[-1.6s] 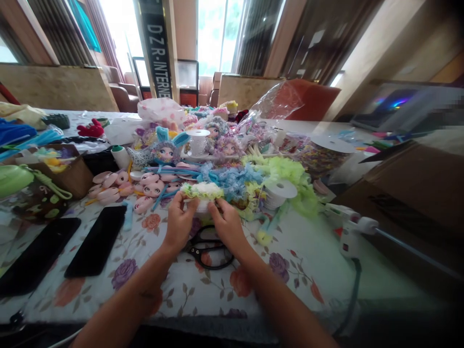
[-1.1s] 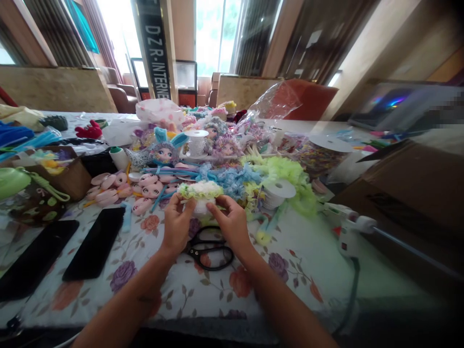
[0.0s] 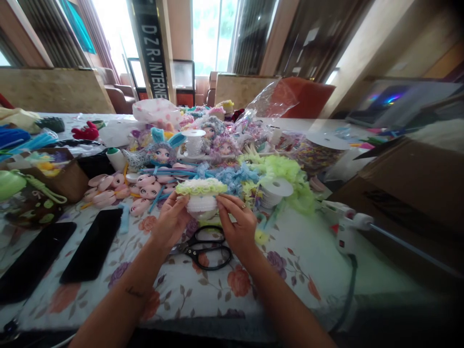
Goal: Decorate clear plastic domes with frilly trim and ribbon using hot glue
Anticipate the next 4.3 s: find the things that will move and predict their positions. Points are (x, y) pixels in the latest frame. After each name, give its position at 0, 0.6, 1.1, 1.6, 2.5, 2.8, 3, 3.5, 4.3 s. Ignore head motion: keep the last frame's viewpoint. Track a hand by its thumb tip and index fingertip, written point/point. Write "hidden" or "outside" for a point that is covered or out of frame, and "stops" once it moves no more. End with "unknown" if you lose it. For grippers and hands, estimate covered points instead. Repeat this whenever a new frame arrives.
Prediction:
clear plastic dome with green frilly trim and white ribbon: (202, 197) (204, 206) stops
left hand: (190, 193)/(188, 185) (194, 198)/(195, 192) (195, 198)/(195, 192) (195, 199)/(197, 192) (195, 199)/(197, 191) (191, 197)/(196, 189) stops
right hand: (222, 205)/(213, 198) (220, 205)/(223, 207) (221, 205)/(221, 208) (222, 206)/(222, 210) (223, 203)/(225, 206) (226, 200)/(227, 200) (228, 199)/(229, 200) (225, 203)/(223, 203) (233, 198)/(229, 204)

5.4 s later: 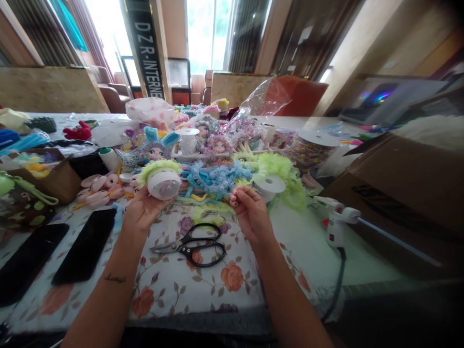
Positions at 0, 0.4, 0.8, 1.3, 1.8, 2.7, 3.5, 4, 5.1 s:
clear plastic dome with green frilly trim and white ribbon: (162, 180) (172, 184) (182, 191) (192, 196) (203, 205) (206, 206) (210, 211) stops
left hand: (148, 182)/(153, 172) (157, 184)/(161, 175) (172, 187)/(171, 184) (184, 192)/(180, 189) (197, 200)/(195, 194) (194, 200)/(190, 202) (199, 206)/(196, 207) (199, 209)/(199, 202) (191, 207)/(213, 203)
right hand: (237, 190)/(238, 191) (236, 188)/(238, 202) (200, 230)/(199, 224) (208, 199)/(209, 197) (206, 202)/(204, 198) (212, 200)/(208, 200) (210, 205)/(207, 200) (208, 208)/(206, 203) (221, 201)/(208, 203)

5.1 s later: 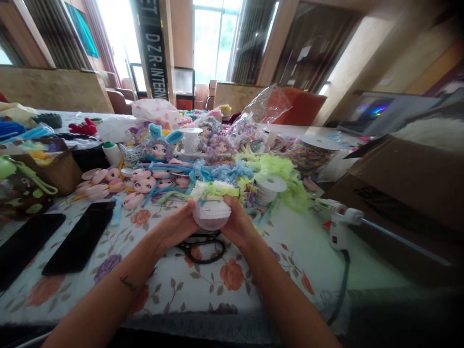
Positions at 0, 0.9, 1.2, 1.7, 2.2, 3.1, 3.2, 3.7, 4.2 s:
clear plastic dome with green frilly trim and white ribbon: (212, 206) (203, 205) (199, 203) (201, 205) (197, 205) (192, 204) (192, 203) (187, 192) (196, 194)
left hand: (192, 197)/(214, 197) (190, 199)/(205, 190) (191, 200)/(203, 187) (194, 204)/(202, 189) (183, 196)/(197, 183) (176, 199)/(193, 185) (174, 198)/(194, 185) (176, 184)/(184, 176) (183, 189)/(192, 183)
right hand: (223, 193)/(209, 196) (221, 192)/(217, 202) (213, 200)/(216, 192) (214, 200)/(217, 201) (227, 200)/(222, 199) (226, 191)/(226, 194) (225, 191)/(224, 194) (342, 229)/(353, 227) (326, 228)/(330, 237)

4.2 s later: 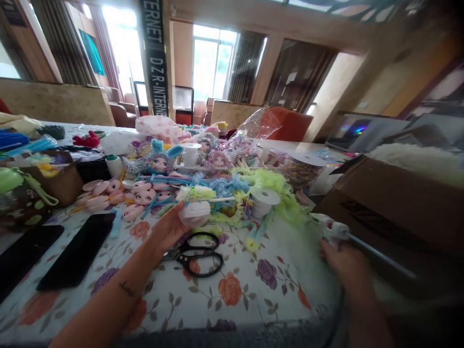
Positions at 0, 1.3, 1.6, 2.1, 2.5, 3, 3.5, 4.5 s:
white hot glue gun: (333, 232) (223, 229) (223, 230) (222, 230) (225, 230) (226, 230) stops
right hand: (319, 241)/(323, 250) (212, 241)/(205, 259) (212, 242)/(207, 263) (212, 242)/(207, 263) (213, 242)/(208, 263) (214, 243)/(209, 265) (215, 242)/(205, 254) (216, 243)/(210, 265)

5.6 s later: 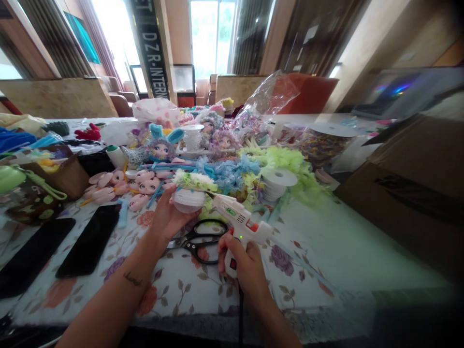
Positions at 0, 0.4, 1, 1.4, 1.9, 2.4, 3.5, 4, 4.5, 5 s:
clear plastic dome with green frilly trim and white ribbon: (191, 193) (189, 192) (178, 185) (185, 188) (193, 188) (202, 189) hidden hidden (225, 185) (222, 188)
white hot glue gun: (237, 219) (238, 219) (365, 238) (372, 211) (369, 212) stops
left hand: (178, 185)/(189, 181) (176, 185)/(186, 181) (165, 179)/(177, 174) (170, 180)/(182, 175) (176, 184)/(194, 180) (181, 182)/(195, 180) unknown
right hand: (224, 231)/(219, 250) (222, 229)/(216, 233) (334, 238)/(318, 237) (353, 215)/(357, 224) (257, 212)/(250, 211) (195, 200)/(198, 184) unknown

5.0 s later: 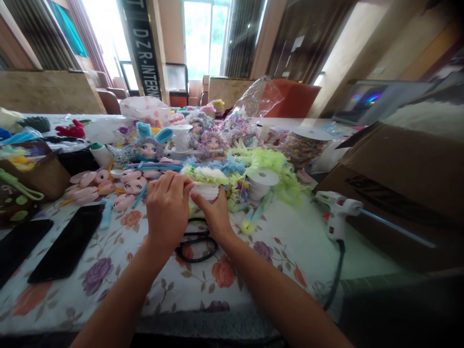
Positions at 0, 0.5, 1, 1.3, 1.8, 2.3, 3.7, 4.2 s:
right hand: (192, 191)/(207, 182) (192, 192)/(205, 182) (194, 193)/(204, 183) (194, 192)/(203, 183) (192, 194)/(203, 184) (192, 195)/(203, 184) (207, 188)/(207, 185) (209, 187)/(202, 184)

